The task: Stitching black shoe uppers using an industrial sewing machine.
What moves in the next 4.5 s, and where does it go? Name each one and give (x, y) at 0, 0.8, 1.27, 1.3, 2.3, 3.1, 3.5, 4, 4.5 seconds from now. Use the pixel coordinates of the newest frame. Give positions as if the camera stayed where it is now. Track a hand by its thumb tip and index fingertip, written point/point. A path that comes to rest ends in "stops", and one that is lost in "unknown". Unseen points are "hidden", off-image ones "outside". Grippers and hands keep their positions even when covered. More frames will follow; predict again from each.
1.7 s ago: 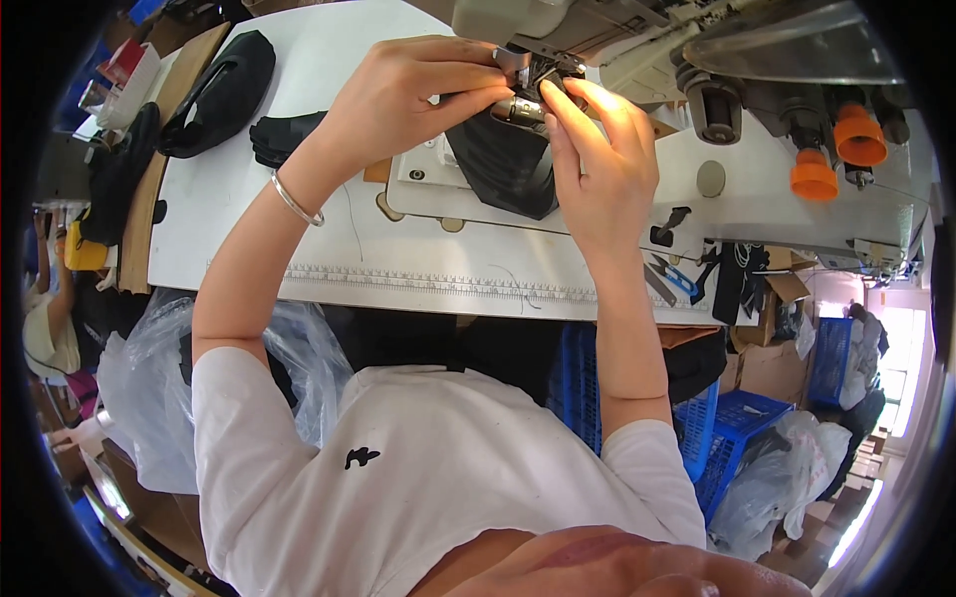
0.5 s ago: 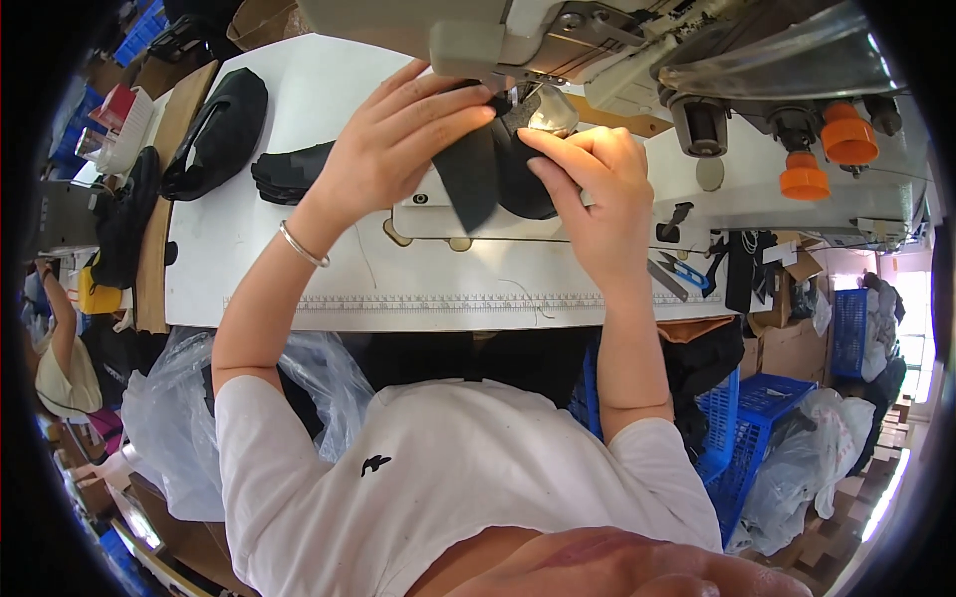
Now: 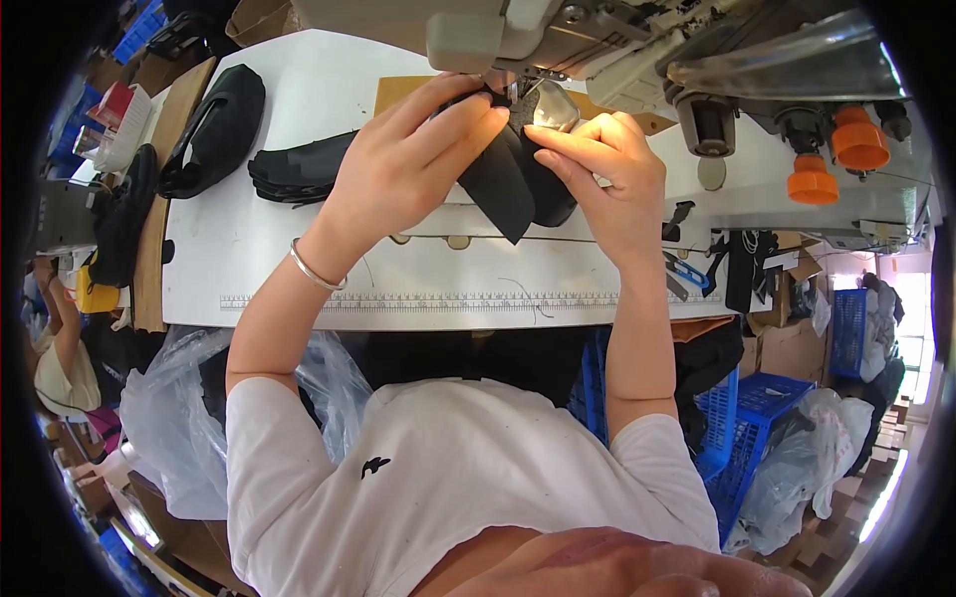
black shoe upper with heel tab: (515, 167) (521, 168) (528, 168) (527, 169) (528, 134) (526, 128) stops
left hand: (459, 148)/(489, 114) (464, 148)/(492, 112) (467, 140)/(492, 110) (467, 139)/(492, 110) (529, 183)/(531, 144) (546, 176)/(541, 143) (551, 171)/(542, 139) (545, 169)/(536, 134) (526, 164)/(528, 136)
right hand: (531, 161)/(525, 125) (537, 155)/(530, 124) (546, 143)/(536, 116) (547, 142)/(536, 115) (570, 123)/(569, 95) (575, 111)/(580, 89) (586, 106)/(590, 76) (592, 119)/(591, 92) (592, 136)/(579, 103)

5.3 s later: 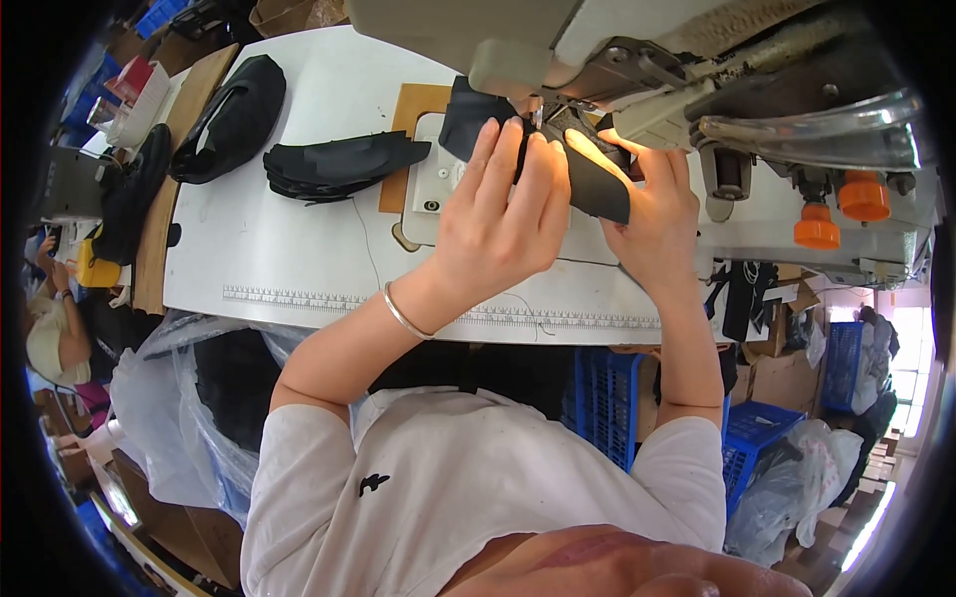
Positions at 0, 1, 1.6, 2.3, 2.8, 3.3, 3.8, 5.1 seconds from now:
black shoe upper with heel tab: (541, 149) (540, 173) (552, 189) (543, 190) (543, 188) (547, 188) (554, 187) (555, 139)
left hand: (536, 178)/(537, 157) (500, 167)/(522, 138) (504, 164)/(527, 145) (493, 159)/(515, 144) (493, 167)/(515, 149) (494, 158)/(516, 140) (491, 162)/(506, 146) (487, 150)/(513, 133)
right hand: (609, 197)/(582, 150) (533, 227)/(555, 159) (550, 218)/(548, 162) (545, 246)/(549, 202) (553, 229)/(560, 187) (558, 218)/(563, 174) (565, 194)/(565, 153) (592, 195)/(562, 150)

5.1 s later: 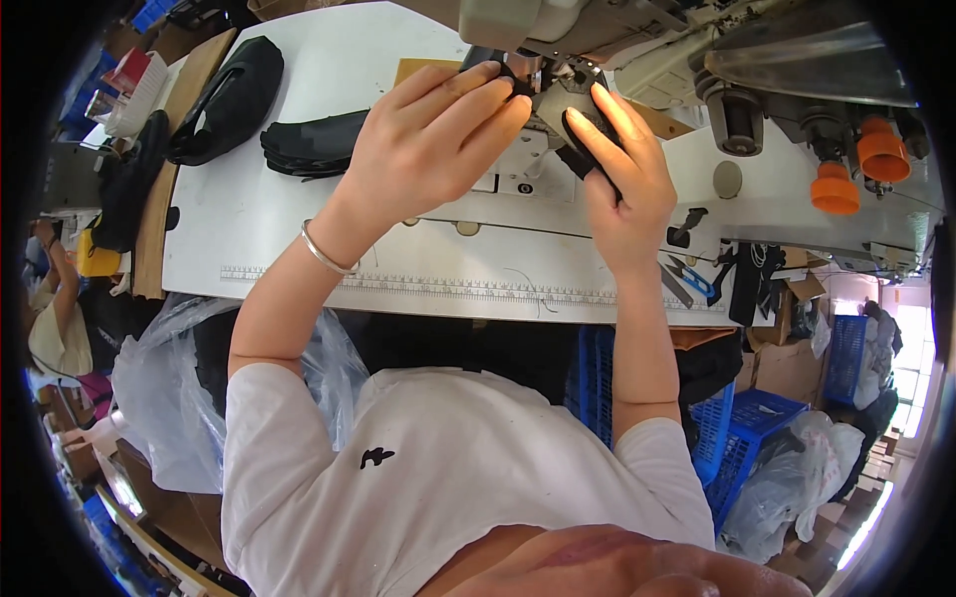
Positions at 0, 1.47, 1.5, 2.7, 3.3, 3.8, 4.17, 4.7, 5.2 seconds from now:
black shoe upper with heel tab: (556, 107) (370, 29) (333, 35) (302, 233) (445, 239) (481, 264) (492, 276) (488, 286) (486, 289)
short steel ruler: (674, 285) (674, 285) (674, 285) (674, 285) (649, 260) (624, 339) (588, 354) (579, 358) (579, 367)
left hand: (486, 118)/(512, 100) (348, 48)/(368, 31) (318, 56)/(330, 31) (323, 262)/(309, 224) (454, 278)/(457, 231) (479, 291)/(492, 254) (493, 308)/(504, 274) (474, 324)/(503, 272) (450, 334)/(495, 266)
right hand: (595, 167)/(564, 118) (595, 120)/(591, 115) (597, 137)/(594, 135) (323, 208)/(330, 197) (658, 268)/(666, 262) (629, 319)/(633, 300) (589, 336)/(598, 320) (584, 338)/(586, 326) (581, 345)/(585, 333)

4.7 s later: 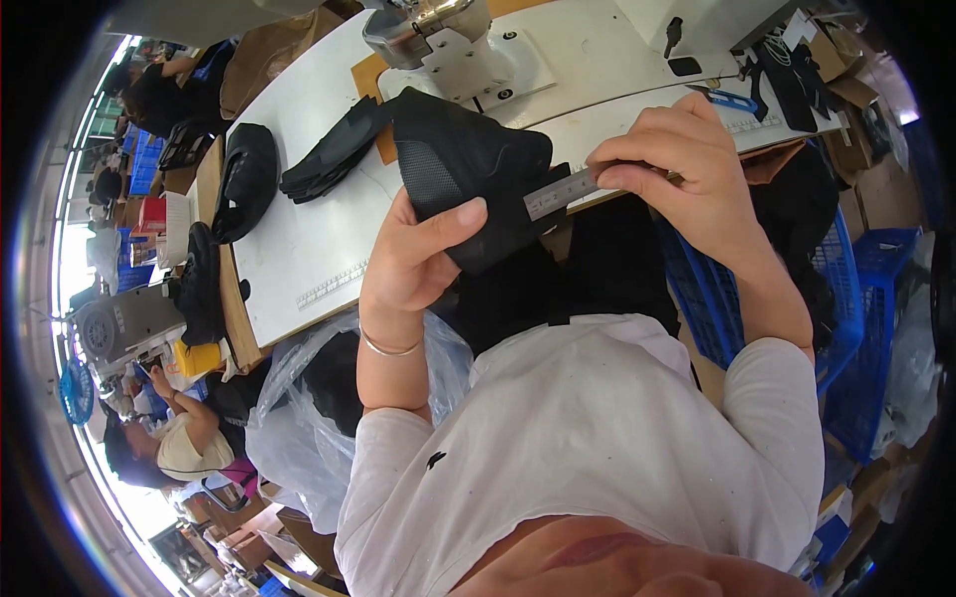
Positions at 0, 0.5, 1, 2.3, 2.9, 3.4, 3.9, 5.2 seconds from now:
black shoe upper with heel tab: (471, 169) (468, 173) (464, 180) (474, 177) (467, 173) (460, 167) (463, 168) (241, 196)
short steel ruler: (583, 182) (583, 189) (580, 201) (611, 183) (622, 201) (588, 193) hidden (664, 97)
left hand: (472, 208)/(482, 153) (450, 225)/(474, 152) (434, 241)/(470, 159) (492, 213)/(488, 177) (474, 210)/(478, 162) (481, 207)/(484, 161) (487, 219)/(484, 167) (218, 261)/(233, 241)
right hand: (607, 179)/(602, 165) (606, 186)/(604, 172) (596, 201)/(600, 182) (561, 193)/(575, 179) (561, 203)/(558, 190) (597, 208)/(605, 171) unknown

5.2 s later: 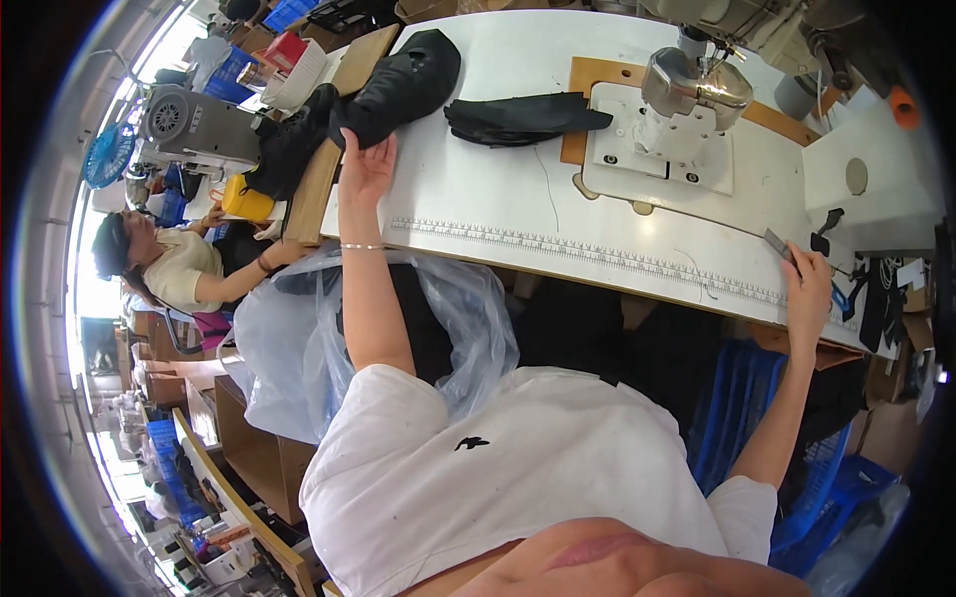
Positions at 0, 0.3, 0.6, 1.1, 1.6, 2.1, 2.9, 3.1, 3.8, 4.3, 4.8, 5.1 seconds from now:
black shoe upper with heel tab: (397, 87) (411, 66) stops
black shoe upper: hidden hidden hidden hidden (828, 412) (729, 127) (739, 136) (739, 136) (739, 126) (739, 125) (737, 116) (740, 114)
black fabric lining piece: hidden hidden hidden hidden (531, 119) (611, 110) (588, 100) (587, 100) (638, 73) (647, 68) (659, 79) (658, 90)
left hand: (338, 127)/(361, 119) (340, 129)/(318, 123) (370, 105)/(370, 77) (393, 91)/(374, 57) (572, 135)/(580, 105) (612, 115)/(635, 68) (652, 129)/(690, 100) (654, 133)/(688, 103) (655, 120)/(689, 91) (660, 105)/(689, 86) (669, 106)/(692, 84) (679, 91)/(682, 77)
right hand: (789, 263)/(793, 244) (791, 259)/(797, 235) (790, 303)/(792, 282) (806, 417)/(818, 385) (854, 416)/(864, 398) (725, 150)/(711, 120) (718, 155)/(709, 114) (718, 156)/(711, 114) (724, 147)/(717, 104) (726, 140)/(718, 97) (726, 144)/(716, 103) (715, 147)/(709, 119)

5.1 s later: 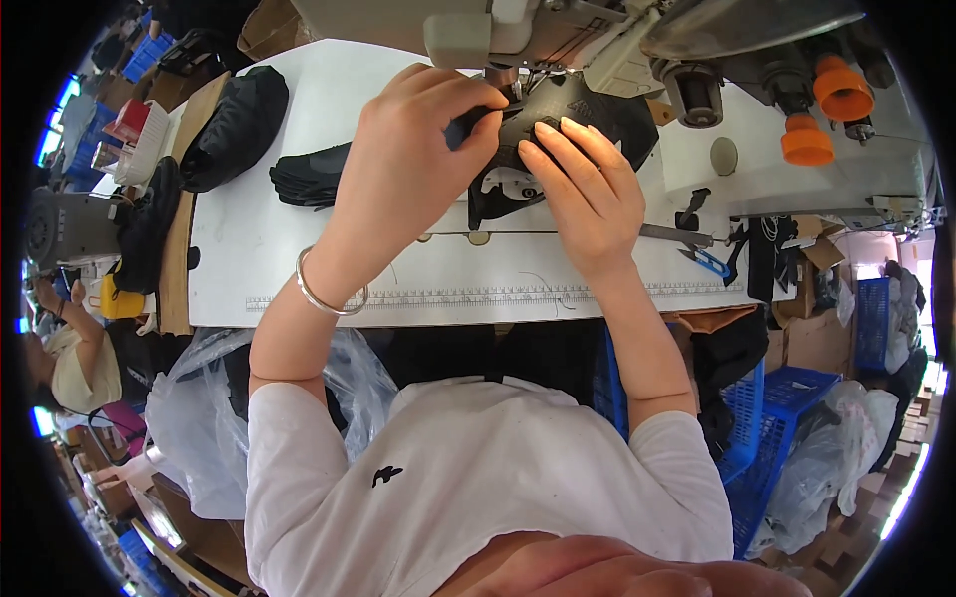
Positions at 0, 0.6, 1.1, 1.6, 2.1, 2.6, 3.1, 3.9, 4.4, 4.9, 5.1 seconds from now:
black shoe upper: (565, 131) (561, 125) (556, 122) (556, 123) (551, 149) (546, 156) (549, 150) (554, 145) (557, 138) (555, 135) (550, 133)
black fabric lining piece: (460, 131) (408, 152) (412, 166) (437, 189) (509, 190) (466, 212) (479, 218) (493, 220) (492, 205) (485, 187) (476, 175)
left hand: (485, 126)/(489, 107) (486, 138)/(494, 122) (490, 128)/(494, 119) (508, 137)/(510, 116) (506, 158)/(511, 122) (486, 177)/(516, 143) (476, 185)/(506, 167) (497, 182)/(511, 162) (495, 165)/(516, 138) (485, 150)/(513, 121) (477, 141)/(513, 113)
right hand: (539, 172)/(527, 145) (539, 173)/(528, 145) (545, 166)/(532, 138) (571, 144)/(544, 119) (577, 127)/(549, 108) (531, 209)/(543, 140) (532, 212)/(541, 140) (542, 207)/(558, 137) (549, 181)/(561, 119) (549, 157)/(558, 99) (544, 143)/(554, 87)

